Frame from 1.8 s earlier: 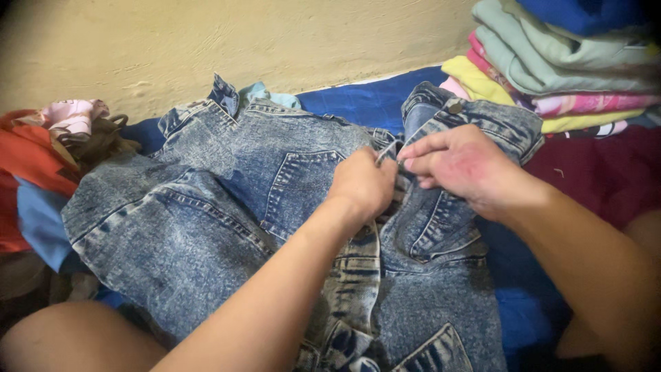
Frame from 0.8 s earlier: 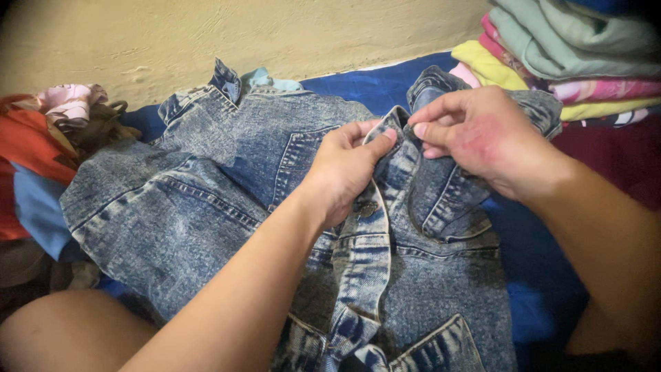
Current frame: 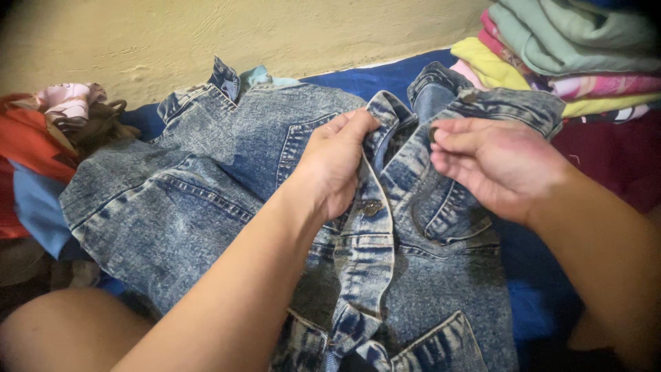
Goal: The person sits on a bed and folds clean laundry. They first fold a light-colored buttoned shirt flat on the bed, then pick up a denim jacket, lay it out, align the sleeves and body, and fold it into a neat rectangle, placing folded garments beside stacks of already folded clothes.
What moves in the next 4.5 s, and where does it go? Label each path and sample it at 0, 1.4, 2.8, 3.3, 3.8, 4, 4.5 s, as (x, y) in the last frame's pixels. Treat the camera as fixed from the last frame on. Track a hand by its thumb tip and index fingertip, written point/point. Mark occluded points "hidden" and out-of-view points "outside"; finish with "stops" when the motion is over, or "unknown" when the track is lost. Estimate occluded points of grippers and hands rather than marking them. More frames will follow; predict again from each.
acid-wash denim jacket: (310, 225) (312, 218) (325, 220) (320, 226) (319, 223) (347, 215) (343, 214)
left hand: (377, 119)/(387, 115) (370, 181)/(404, 118) (442, 312)/(404, 236) (372, 336)/(391, 251) (258, 235)/(203, 202) (241, 233)/(176, 201) outside/(311, 271)
right hand: (443, 133)/(433, 129) (435, 9)/(432, 7) (454, 86)/(459, 57) (486, 158)/(510, 135) (449, 183)/(438, 206) (471, 133)/(458, 144) (515, 196)/(519, 200)

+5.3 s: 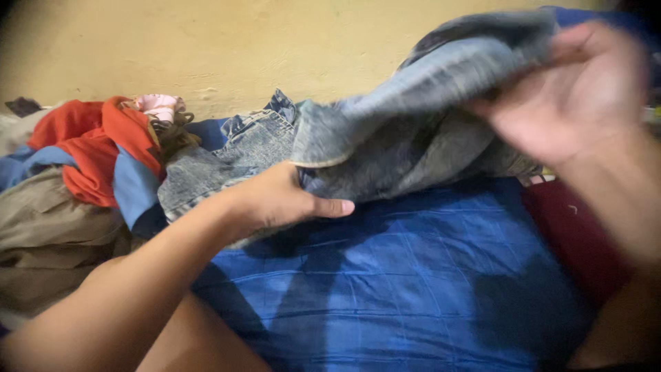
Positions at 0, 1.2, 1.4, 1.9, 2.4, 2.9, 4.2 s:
acid-wash denim jacket: (367, 145) (331, 210) (326, 215) (335, 214) (332, 218) (358, 215) (358, 222)
left hand: (351, 211)/(351, 175) (238, 164)/(266, 169) (220, 183)/(257, 197) (293, 204)/(312, 206) (253, 214)/(274, 224) (220, 265)/(244, 246) (263, 12)/(303, 20)
right hand: (542, 39)/(492, 16) (348, 27)/(335, 19) (400, 94)/(396, 71) (429, 191)/(458, 197) (418, 202)/(403, 210) (510, 148)/(507, 161) (493, 14)/(461, 17)

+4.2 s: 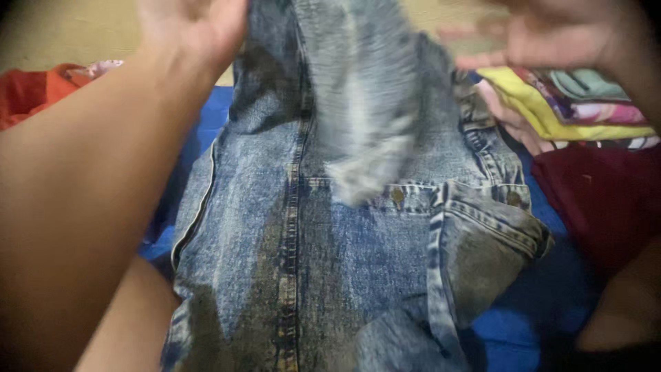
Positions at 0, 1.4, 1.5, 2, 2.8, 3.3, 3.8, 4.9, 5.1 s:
acid-wash denim jacket: (341, 212) (352, 225) (352, 226) (359, 225) (358, 198) (355, 188) stops
left hand: outside (269, 264)/(280, 209) (214, 366)/(292, 271) (304, 365)/(361, 321) (252, 153)/(273, 163) (238, 213)/(247, 232) (223, 194)/(222, 212) (255, 190)/(264, 161) (272, 153)/(269, 150)
right hand: outside (548, 311)/(511, 294) (535, 262)/(518, 249) (485, 172)/(474, 169) (507, 149)/(481, 164) (501, 185)/(491, 195) (504, 188)/(502, 200) (305, 281)/(308, 276) (298, 289)/(293, 254)

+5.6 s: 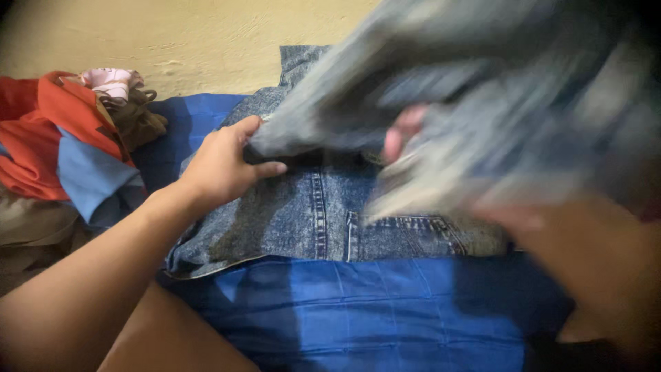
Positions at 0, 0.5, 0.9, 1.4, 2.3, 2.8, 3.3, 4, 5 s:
left hand: (279, 168)/(265, 141) (301, 164)/(294, 144) (265, 172)/(281, 149) (276, 184)/(294, 158) (269, 136)/(279, 111) (289, 185)/(295, 149) (321, 162)/(320, 152) (301, 191)/(327, 170) (266, 187)/(308, 139)
right hand: (485, 85)/(426, 101) (578, 49)/(496, 86) (511, 141)/(515, 132) (400, 262)/(390, 196) (475, 158)/(444, 114) (457, 205)/(439, 172) (383, 187)/(379, 159) (471, 161)/(495, 139) (497, 148)/(513, 117)

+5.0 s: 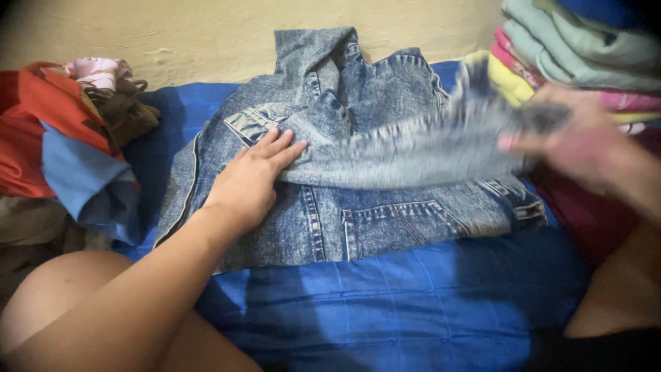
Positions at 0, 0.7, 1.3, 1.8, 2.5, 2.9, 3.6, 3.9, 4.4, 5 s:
acid-wash denim jacket: (346, 167) (354, 170) (348, 175) (350, 176) (348, 175) (348, 175) (346, 178) (349, 177) (360, 196) (364, 192)
left hand: (267, 183)/(308, 133) (278, 177)/(292, 140) (266, 201)/(301, 172) (254, 167)/(261, 150) (338, 160)/(307, 133) (299, 142)/(273, 154) (351, 224)/(339, 153) (324, 221)/(333, 158) (313, 231)/(344, 195) (307, 220)/(355, 175)
right hand: (502, 137)/(517, 105) (438, 182)/(440, 120) (425, 180)/(410, 151) (477, 164)/(476, 153) (445, 179)/(441, 150) (513, 183)/(572, 140) (498, 186)/(530, 174) (471, 197)/(475, 196) (515, 234)/(534, 235) (522, 144)/(536, 131)

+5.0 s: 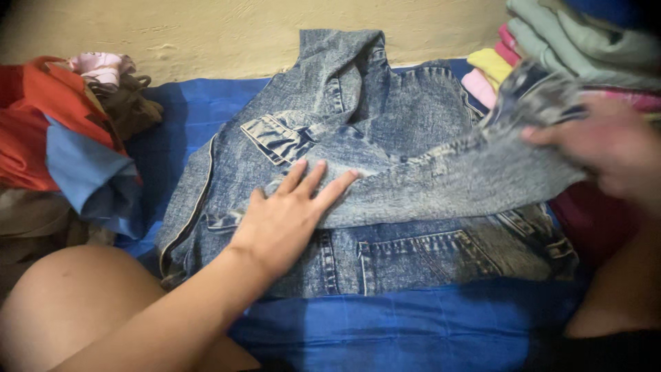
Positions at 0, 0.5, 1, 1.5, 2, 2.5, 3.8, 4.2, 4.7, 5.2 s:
acid-wash denim jacket: (359, 186) (355, 188) (354, 189) (354, 188) (355, 192) (357, 193) (349, 188) (359, 191) (350, 189) (348, 179)
left hand: (302, 214)/(351, 168) (289, 221)/(355, 202) (286, 238)/(330, 187) (318, 161)/(289, 151) (297, 164)/(282, 162) (294, 166)/(260, 185) (294, 162)/(267, 183) (278, 118)/(282, 133) (256, 117)/(282, 107) (189, 77)/(248, 83)
right hand: (519, 139)/(532, 126) (442, 209)/(418, 153) (417, 226)/(427, 197) (418, 254)/(427, 231) (474, 241)/(449, 221) (440, 225)/(435, 165) (484, 192)/(500, 166) (440, 154)/(446, 114) (450, 131)/(466, 93) (461, 104)/(468, 76)

